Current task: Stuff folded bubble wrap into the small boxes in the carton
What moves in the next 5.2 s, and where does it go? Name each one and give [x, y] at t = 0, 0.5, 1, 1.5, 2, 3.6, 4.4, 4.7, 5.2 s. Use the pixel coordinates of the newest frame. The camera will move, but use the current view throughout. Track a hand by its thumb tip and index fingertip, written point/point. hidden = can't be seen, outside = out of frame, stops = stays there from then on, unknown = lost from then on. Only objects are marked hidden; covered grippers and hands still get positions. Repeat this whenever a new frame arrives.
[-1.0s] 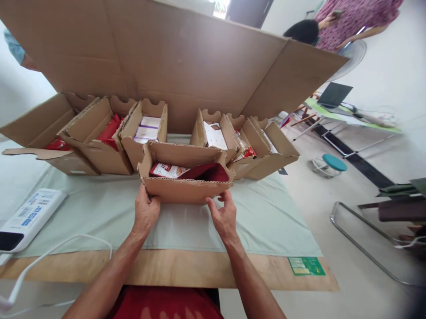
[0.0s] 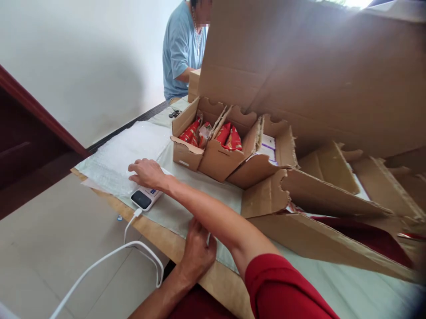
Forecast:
clear bubble wrap sheet: [128, 154] [123, 156] [201, 274] [282, 318] [293, 318] [276, 296] [289, 296] [285, 285] [274, 279]
left hand: [209, 237]/[217, 222] [210, 234]/[215, 219] [169, 219]/[191, 216] [241, 278]/[223, 257] outside/[245, 308] [230, 277]/[219, 275] unknown
right hand: [132, 177]/[132, 175] [130, 157]/[129, 160] [262, 259]/[251, 265] [333, 299]/[312, 288] outside [326, 318]/[324, 303] outside/[354, 315] [338, 305]/[337, 289] outside/[301, 295]

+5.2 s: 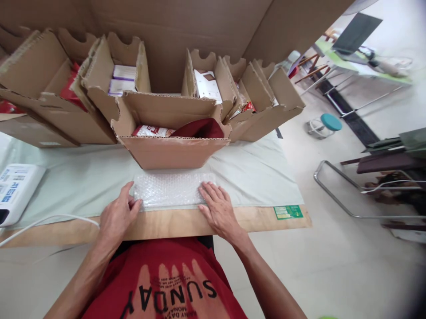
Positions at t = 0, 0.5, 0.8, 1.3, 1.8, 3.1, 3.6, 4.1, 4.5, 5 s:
clear bubble wrap sheet: [173, 191] [174, 189] [179, 196] [186, 202] [187, 203] [185, 198] [180, 212] [193, 192] [187, 117] [183, 129]
left hand: [138, 199]/[130, 184] [141, 202]/[128, 184] [136, 219]/[122, 191] [171, 221]/[173, 223] [174, 213]/[170, 220] [176, 204]/[175, 194] [180, 212]/[178, 203] [168, 199]/[163, 173] [145, 152]/[146, 136] [141, 161]/[147, 155]
right hand: [199, 202]/[198, 189] [155, 218]/[154, 199] [171, 218]/[155, 209] [192, 230]/[187, 226] [204, 218]/[204, 214] [196, 214]/[190, 207] [192, 220]/[192, 203] [208, 195]/[207, 191] [206, 103]/[199, 106] [200, 107]/[195, 115]

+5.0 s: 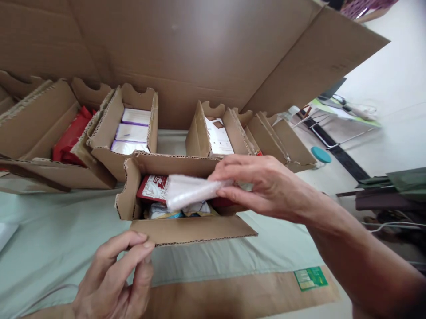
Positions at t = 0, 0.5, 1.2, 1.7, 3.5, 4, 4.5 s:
small cardboard box with dark red snack pouches: [181, 200] [182, 200] [179, 196] [179, 195] [190, 246] [195, 217] [182, 186]
clear bubble wrap sheet: [193, 191] [178, 205] [182, 203] [166, 138] stops
left hand: [140, 245]/[150, 244] [144, 247]/[152, 246] [139, 252]/[119, 240] [150, 227]/[132, 199] unknown
right hand: [220, 184]/[212, 187] [212, 199]/[210, 206] [215, 199]/[208, 194] [223, 227]/[226, 195] [204, 288]/[207, 250] [196, 251]/[202, 240] [186, 220]/[194, 201]

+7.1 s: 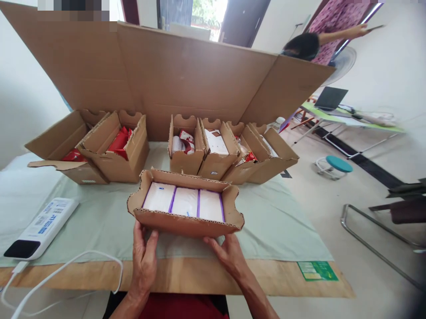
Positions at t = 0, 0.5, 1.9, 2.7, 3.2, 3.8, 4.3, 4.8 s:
small cardboard box with white and purple packs: [184, 206] [187, 179] stops
clear bubble wrap sheet: hidden hidden outside [74, 209] [174, 260] [177, 259] [177, 238] [178, 236]
left hand: [149, 229]/[142, 213] [164, 199]/[151, 185] [147, 237]/[148, 218] [122, 235]/[111, 220] [141, 253]/[140, 238] [138, 275]/[155, 259] [145, 258]/[150, 255] [146, 243]/[144, 235]
right hand: [208, 239]/[209, 226] [205, 200]/[209, 195] [17, 211]/[23, 216] [122, 216]/[123, 220] [221, 249]/[218, 254] [219, 278]/[212, 281] [213, 259]/[209, 255] [212, 240]/[213, 233]

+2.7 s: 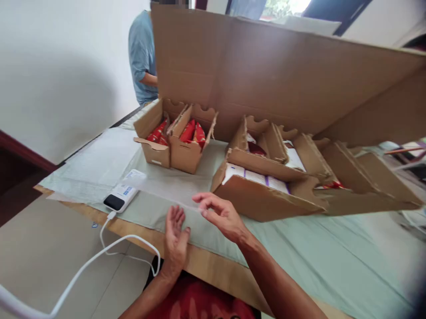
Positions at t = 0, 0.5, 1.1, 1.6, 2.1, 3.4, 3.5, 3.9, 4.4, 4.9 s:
clear bubble wrap sheet: [163, 191] [233, 270] [232, 269] [235, 248] [234, 246] [233, 245] [231, 246] [235, 270] [237, 267] [239, 255]
left hand: [184, 224]/[173, 207] [199, 248]/[199, 233] [194, 267]/[214, 261] [205, 255]/[208, 254] [203, 240]/[198, 230] [203, 226]/[199, 213] [201, 224]/[199, 213] [219, 221]/[220, 214] [214, 252]/[230, 252] [223, 279]/[230, 278]
right hand: [202, 211]/[201, 215] [290, 282]/[284, 286] [280, 312]/[271, 310] [275, 288]/[267, 281] [274, 266]/[273, 258] [266, 264]/[265, 247] [263, 268]/[261, 245] [257, 315]/[238, 296] [255, 312]/[242, 301] [273, 314]/[252, 285]

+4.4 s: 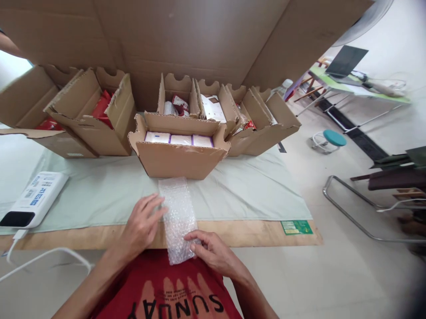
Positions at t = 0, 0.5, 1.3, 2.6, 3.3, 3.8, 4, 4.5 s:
clear bubble wrap sheet: [178, 220] [175, 210] [174, 206] [180, 199] [183, 201] [185, 198] [182, 201] [185, 178]
left hand: [154, 216]/[169, 210] [162, 234]/[169, 231] [162, 224]/[163, 210] [150, 204]/[151, 198] [178, 214]/[175, 194] [161, 204]/[157, 195] [157, 202]/[152, 202] [134, 182]/[118, 173]
right hand: [192, 245]/[183, 243] [196, 242]/[189, 228] [182, 239]/[176, 224] [222, 209]/[209, 211] [204, 216]/[207, 195] [215, 202]/[213, 195] [204, 197]/[207, 198] [235, 195]/[251, 167]

